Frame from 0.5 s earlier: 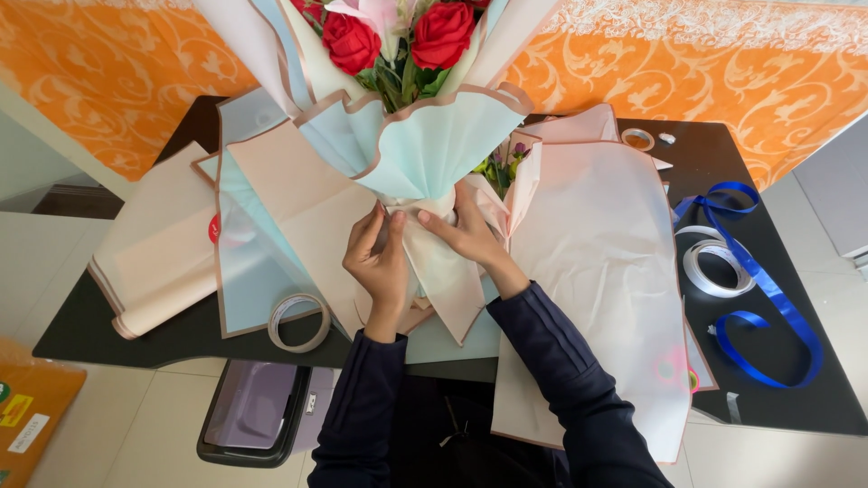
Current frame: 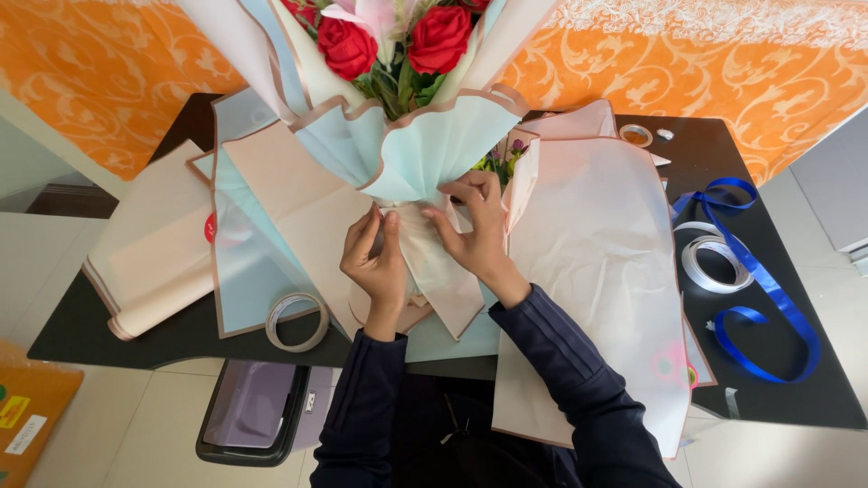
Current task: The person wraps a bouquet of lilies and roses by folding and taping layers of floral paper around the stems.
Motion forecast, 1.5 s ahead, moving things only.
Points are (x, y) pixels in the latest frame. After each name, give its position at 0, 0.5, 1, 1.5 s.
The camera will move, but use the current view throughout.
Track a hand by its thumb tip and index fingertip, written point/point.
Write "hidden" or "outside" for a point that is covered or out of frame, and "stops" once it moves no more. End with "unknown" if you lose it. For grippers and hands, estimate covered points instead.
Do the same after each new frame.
right hand: (425, 206)/(446, 187) (420, 201)/(427, 199) (431, 213)/(477, 184) (403, 228)/(436, 163)

